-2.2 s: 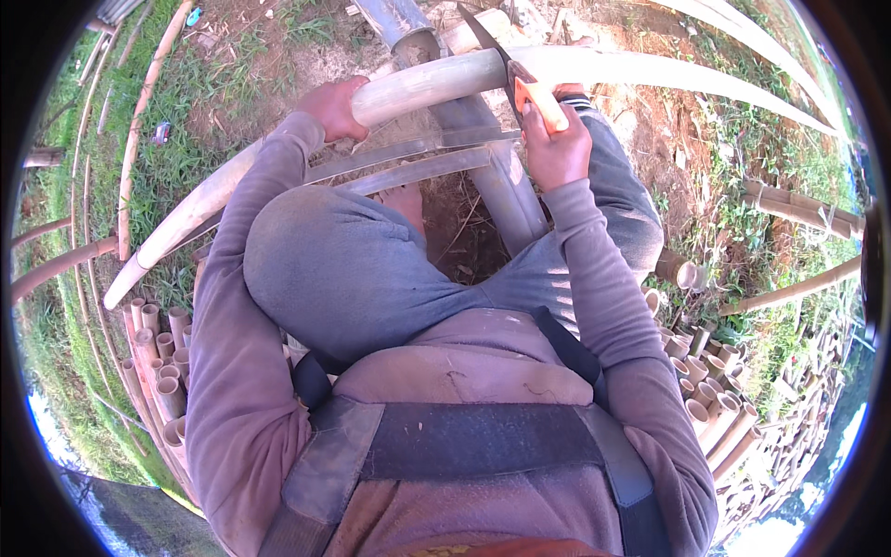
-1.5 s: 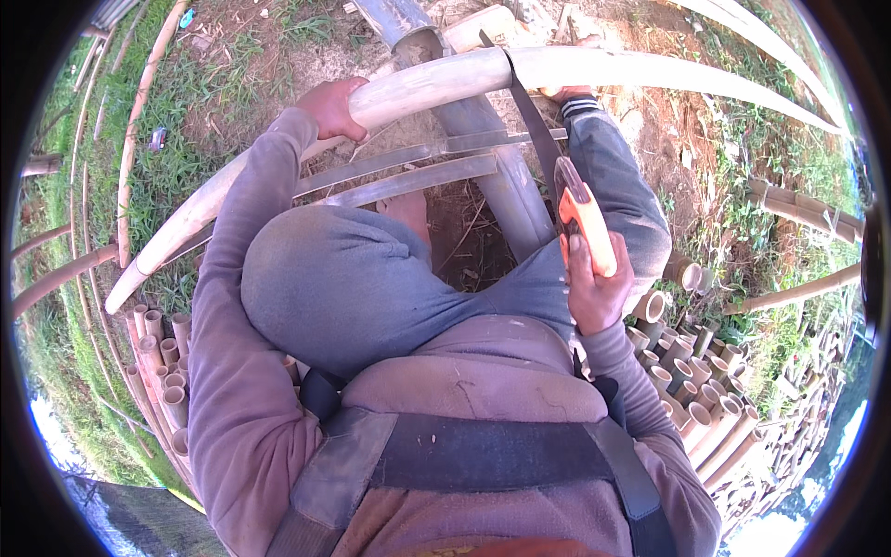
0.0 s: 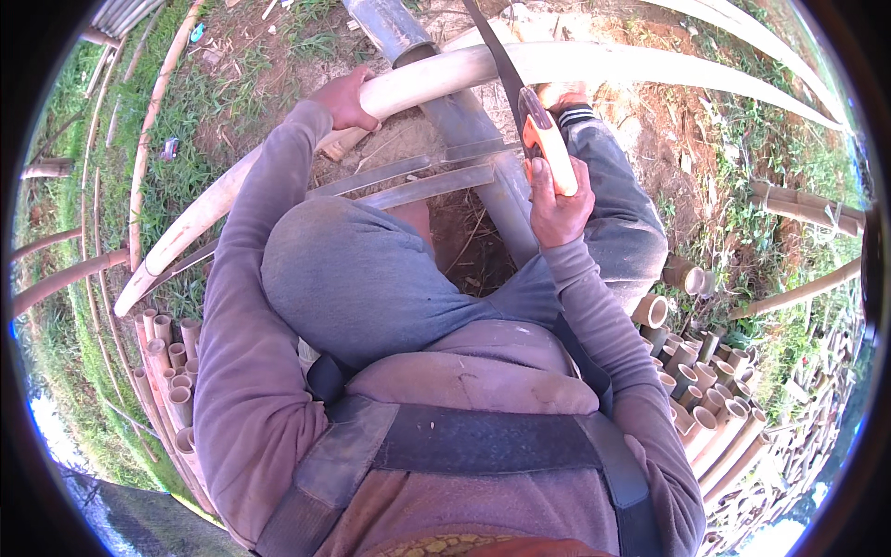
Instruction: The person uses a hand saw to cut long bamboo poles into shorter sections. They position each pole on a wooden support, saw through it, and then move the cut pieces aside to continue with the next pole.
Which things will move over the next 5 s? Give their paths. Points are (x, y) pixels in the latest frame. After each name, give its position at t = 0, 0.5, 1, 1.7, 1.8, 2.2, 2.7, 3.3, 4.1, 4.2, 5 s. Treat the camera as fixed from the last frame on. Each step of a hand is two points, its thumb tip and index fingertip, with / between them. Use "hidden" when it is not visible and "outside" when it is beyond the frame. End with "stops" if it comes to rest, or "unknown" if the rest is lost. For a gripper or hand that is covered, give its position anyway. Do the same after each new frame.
hand saw with orange handle: (529, 109) (518, 89) (497, 45) (702, 136) (681, 136) (659, 151) stops
shorter bamboo pole section: (285, 139) (286, 133) (286, 133) (280, 153) (270, 163) (263, 174) (229, 162) (219, 513) (230, 460) (227, 458) hidden
long bamboo pole: (682, 71) (682, 71) (682, 71) (682, 71) (682, 71) (682, 71) (682, 71) (682, 71) (682, 71) (682, 71) (704, 46)
left hand: (374, 124)/(373, 79) (372, 118)/(374, 75) (376, 113)/(381, 75) (383, 132)/(368, 83) (371, 135)/(344, 91) (228, 198)/(245, 210) (198, 170)/(212, 164) (196, 488)/(192, 460) (227, 502)/(232, 498) (225, 500)/(233, 501) (500, 72)/(508, 27)
right hand: (533, 165)/(548, 161) (522, 147)/(540, 141) (507, 98)/(526, 97) (671, 148)/(679, 149) (651, 151)/(667, 151) (507, 59)/(513, 57) outside outside (416, 92)/(415, 75) (507, 94)/(510, 87) (509, 134)/(519, 124)

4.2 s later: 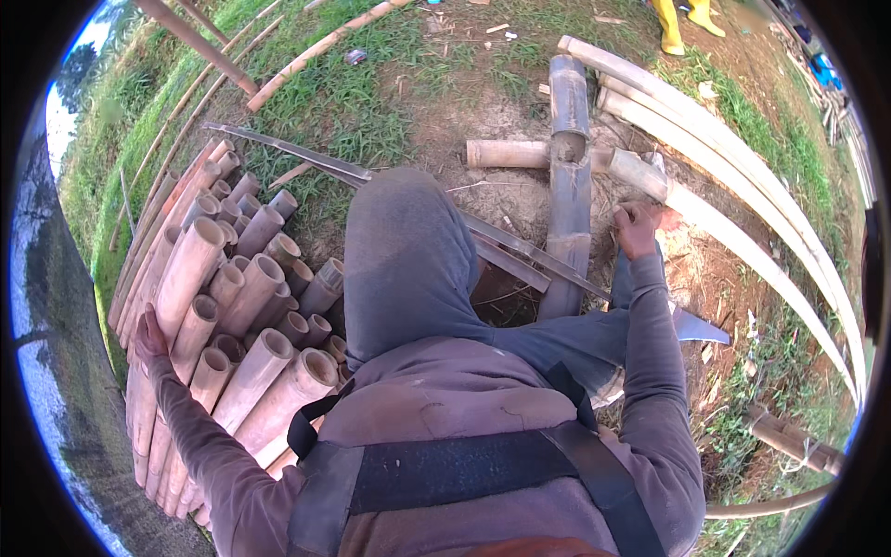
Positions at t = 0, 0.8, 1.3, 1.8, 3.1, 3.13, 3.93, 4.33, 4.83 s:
long bamboo pole: (752, 258) (770, 256) (779, 230) (783, 232) (533, 177) (532, 177) (508, 155) (530, 119) (454, 99)
left hand: (147, 304)/(149, 315) (617, 197)/(643, 170) (520, 97)/(557, 66) (334, 63)/(352, 25) (351, 156)/(355, 119) (355, 156)/(356, 120) (377, 130)/(388, 138) (355, 89)/(358, 102) (392, 183)/(365, 177)
right hand: (614, 209)/(619, 208) (594, 242)/(604, 242) (648, 243)/(637, 243) (738, 246)/(721, 225) (614, 294)/(619, 292) (614, 294)/(620, 291) (685, 232)/(667, 232) (638, 183)/(626, 195) (545, 290)/(558, 268)

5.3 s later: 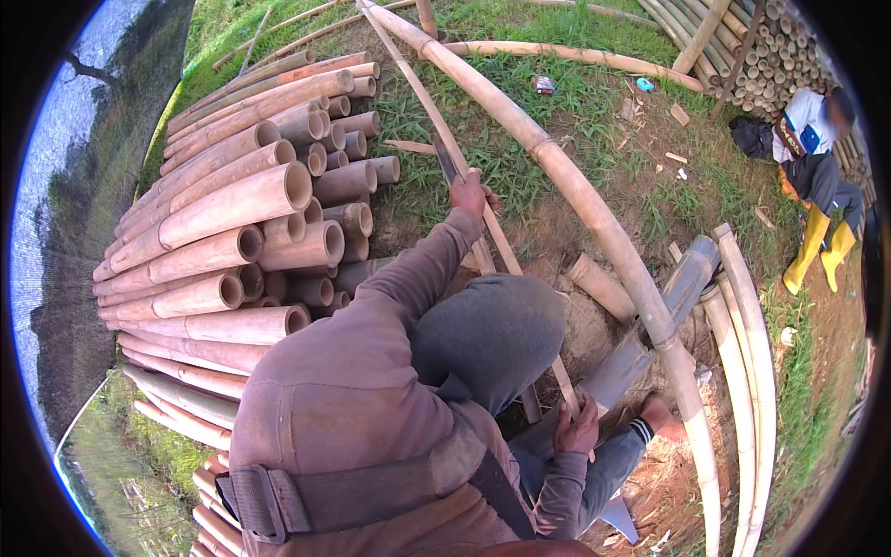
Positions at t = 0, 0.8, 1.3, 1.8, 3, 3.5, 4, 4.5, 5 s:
hand saw with orange handle: (617, 518) (617, 518) (617, 518) (617, 518) (624, 506) (615, 510) (610, 509) (644, 537) (603, 470)
long bamboo pole: (606, 230) (606, 230) (606, 230) (606, 230) (696, 366) (706, 414) (699, 402) (693, 369) (684, 368)
thin bamboo measuring strip: (476, 195) (482, 149) (485, 144) (500, 173) (558, 210) (577, 217) (570, 208) (577, 209) (584, 210)
left hand: (473, 168)/(478, 173) (461, 110)/(460, 108) (457, 95)/(458, 96) (466, 94)/(458, 93) (605, 287)/(642, 282) (613, 294)/(653, 284) (613, 294)/(650, 282) (621, 301)/(655, 290) (627, 303)/(653, 294)
right hand: (562, 405)/(582, 397) (581, 320)/(599, 317) (578, 294)/(597, 289) (592, 282)/(612, 274) (597, 487)/(598, 492) (595, 489)/(587, 503) (580, 479)/(587, 479) (627, 537)/(636, 538) (541, 507)/(535, 501)

